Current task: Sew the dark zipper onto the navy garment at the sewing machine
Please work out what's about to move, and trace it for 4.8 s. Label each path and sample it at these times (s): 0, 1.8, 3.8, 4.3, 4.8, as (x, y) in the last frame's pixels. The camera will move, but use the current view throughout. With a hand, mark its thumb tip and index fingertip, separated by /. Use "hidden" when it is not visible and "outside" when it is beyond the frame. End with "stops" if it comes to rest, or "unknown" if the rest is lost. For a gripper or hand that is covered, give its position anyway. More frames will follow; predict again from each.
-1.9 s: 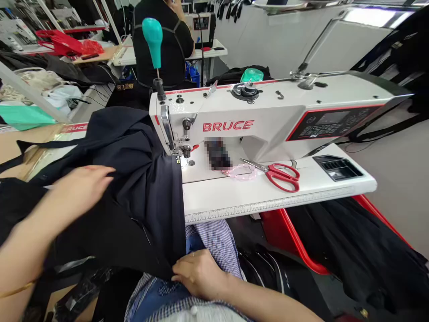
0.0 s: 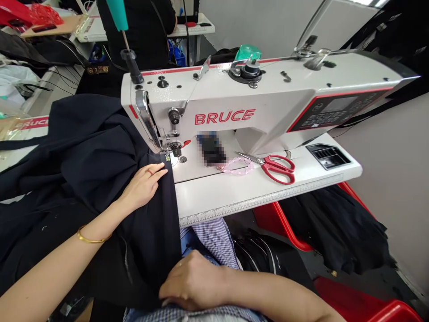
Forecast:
navy garment with zipper: (101, 192) (114, 185) (106, 181) (109, 173) (103, 179)
left hand: (155, 180)/(167, 171) (92, 159)/(72, 148) unknown
right hand: (164, 301)/(163, 300) (178, 245)/(173, 247) (171, 253)/(168, 252) (171, 254)/(168, 250) (171, 257)/(164, 255)

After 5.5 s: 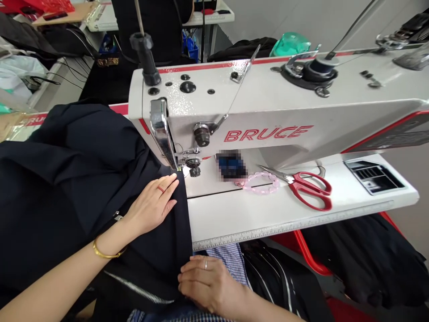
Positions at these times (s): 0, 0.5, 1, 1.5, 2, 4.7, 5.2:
navy garment with zipper: (97, 192) (98, 186) (95, 189) (96, 181) (74, 206) (97, 206) (97, 207)
left hand: (174, 200)/(179, 182) (178, 191)/(176, 176) (180, 200)/(181, 183) (167, 199)/(171, 184) (155, 321)/outside (122, 219)/(122, 194) (118, 204)/(118, 183)
right hand: (182, 294)/(177, 289) (186, 271)/(179, 271) (188, 253)/(181, 256) (186, 228)/(179, 232) (187, 241)/(180, 237) unknown

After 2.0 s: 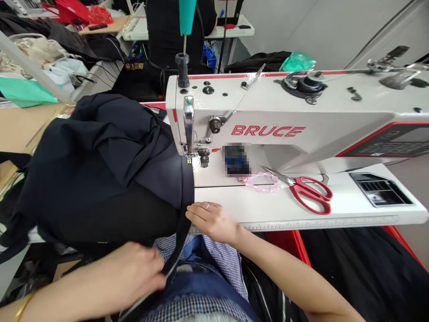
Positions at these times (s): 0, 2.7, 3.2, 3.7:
navy garment with zipper: (111, 174) (121, 182) stops
left hand: (161, 274)/(157, 279) (139, 196)/(141, 177) (137, 183)/(139, 166) (180, 221)/(190, 201)

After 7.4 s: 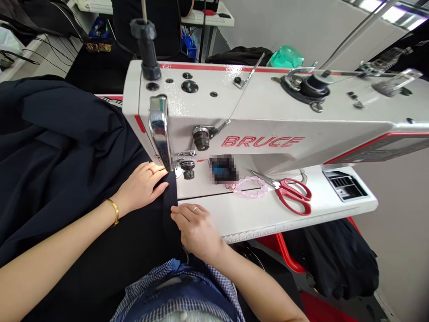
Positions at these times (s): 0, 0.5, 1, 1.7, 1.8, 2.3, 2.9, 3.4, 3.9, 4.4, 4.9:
navy garment with zipper: (84, 183) (59, 192) (67, 190) (79, 181) (80, 177) (84, 176) (59, 203) (47, 234) (50, 219) (41, 265) (20, 271)
left hand: (165, 184)/(166, 173) (154, 197)/(152, 175) (153, 199)/(152, 177) (165, 191)/(167, 177) (165, 186)/(166, 173) (165, 180)/(167, 179) (149, 209)/(158, 188) (150, 294)/(161, 263) (107, 316)/(114, 299) outside outside
right hand: (177, 218)/(169, 218) (185, 211)/(173, 210) (178, 220)/(167, 222) (173, 209)/(174, 211) (175, 203)/(174, 206) (177, 191)/(176, 196) (152, 258)/(153, 237) outside (157, 272)/(150, 262) outside outside

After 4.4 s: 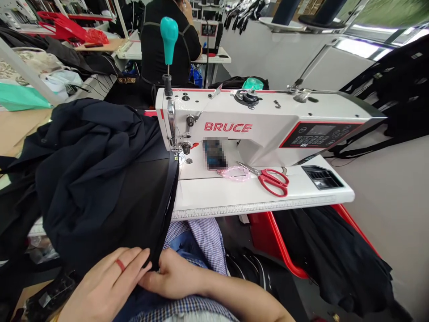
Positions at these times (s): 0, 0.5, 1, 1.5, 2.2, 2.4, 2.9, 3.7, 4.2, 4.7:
navy garment with zipper: (107, 183) (100, 181) (105, 176) (102, 173) (97, 177) (100, 180) (97, 178) (106, 164) (104, 160) (103, 165)
left hand: (138, 273)/(149, 257) (143, 276)/(148, 253) (126, 276)/(145, 255) (123, 261)/(128, 255) (116, 282)/(134, 277) (143, 274)/(149, 277) (173, 178)/(175, 166) (168, 163)/(174, 161) (170, 164)/(176, 161) (168, 167)/(171, 159)
right hand: (134, 286)/(149, 288) (157, 288)/(159, 289) (159, 259)/(156, 262) (150, 250)/(138, 244) (152, 257)/(139, 249) (168, 256)/(155, 252) (179, 254)/(164, 253) (177, 251)/(165, 247) (176, 249)/(166, 248) (177, 240)/(169, 242)

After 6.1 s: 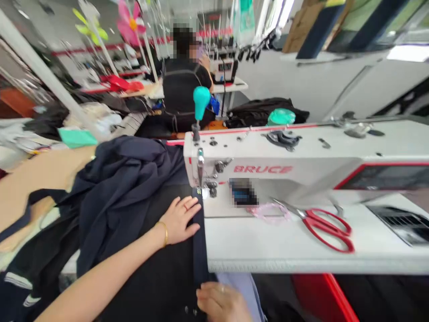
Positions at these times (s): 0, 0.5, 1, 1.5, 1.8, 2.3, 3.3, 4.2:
navy garment with zipper: (127, 210) (138, 207) (132, 189) (137, 208) (131, 198) (138, 198) (135, 202) (139, 198)
left hand: (197, 228)/(201, 209) (196, 214)/(198, 199) (194, 207)/(199, 195) (131, 249)/(135, 243) (143, 219)/(141, 214) (201, 227)/(205, 212) (176, 265)/(183, 243) (195, 240)/(198, 225)
right hand: (201, 308)/(195, 308) (208, 293)/(197, 294) unknown

